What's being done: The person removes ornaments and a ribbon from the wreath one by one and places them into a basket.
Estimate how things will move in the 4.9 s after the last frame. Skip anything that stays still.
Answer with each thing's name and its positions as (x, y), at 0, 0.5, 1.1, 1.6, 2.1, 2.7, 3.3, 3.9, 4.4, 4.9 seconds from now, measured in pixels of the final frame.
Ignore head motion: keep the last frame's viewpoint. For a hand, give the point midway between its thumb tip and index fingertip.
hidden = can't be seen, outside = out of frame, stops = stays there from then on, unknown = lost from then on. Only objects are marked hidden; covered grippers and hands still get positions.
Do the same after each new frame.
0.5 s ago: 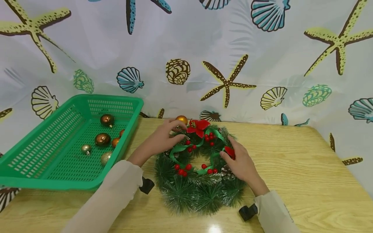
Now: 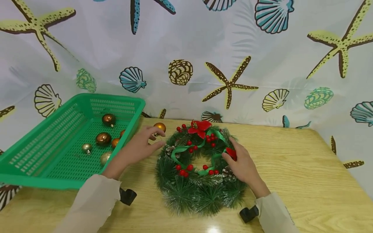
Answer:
shiny orange-gold ball ornament: (160, 128) (122, 121) (109, 151) stops
left hand: (157, 136) (126, 130) (110, 131) (120, 130) (144, 126) (171, 132) (178, 142) (176, 146) (175, 141) (169, 133)

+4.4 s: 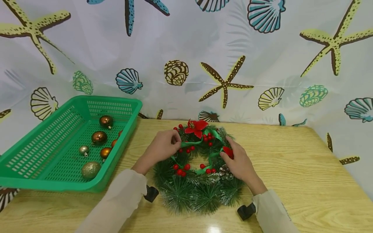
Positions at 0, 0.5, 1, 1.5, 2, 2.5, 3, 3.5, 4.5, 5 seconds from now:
green satin ribbon: (214, 133) (211, 132) (211, 131) (211, 131) (211, 131) (216, 135) (212, 131) (197, 121) (131, 100) (80, 83)
left hand: (172, 141) (166, 133) (170, 136) (173, 132) (188, 125) (201, 129) (192, 124) (176, 116) (109, 89) (51, 72)

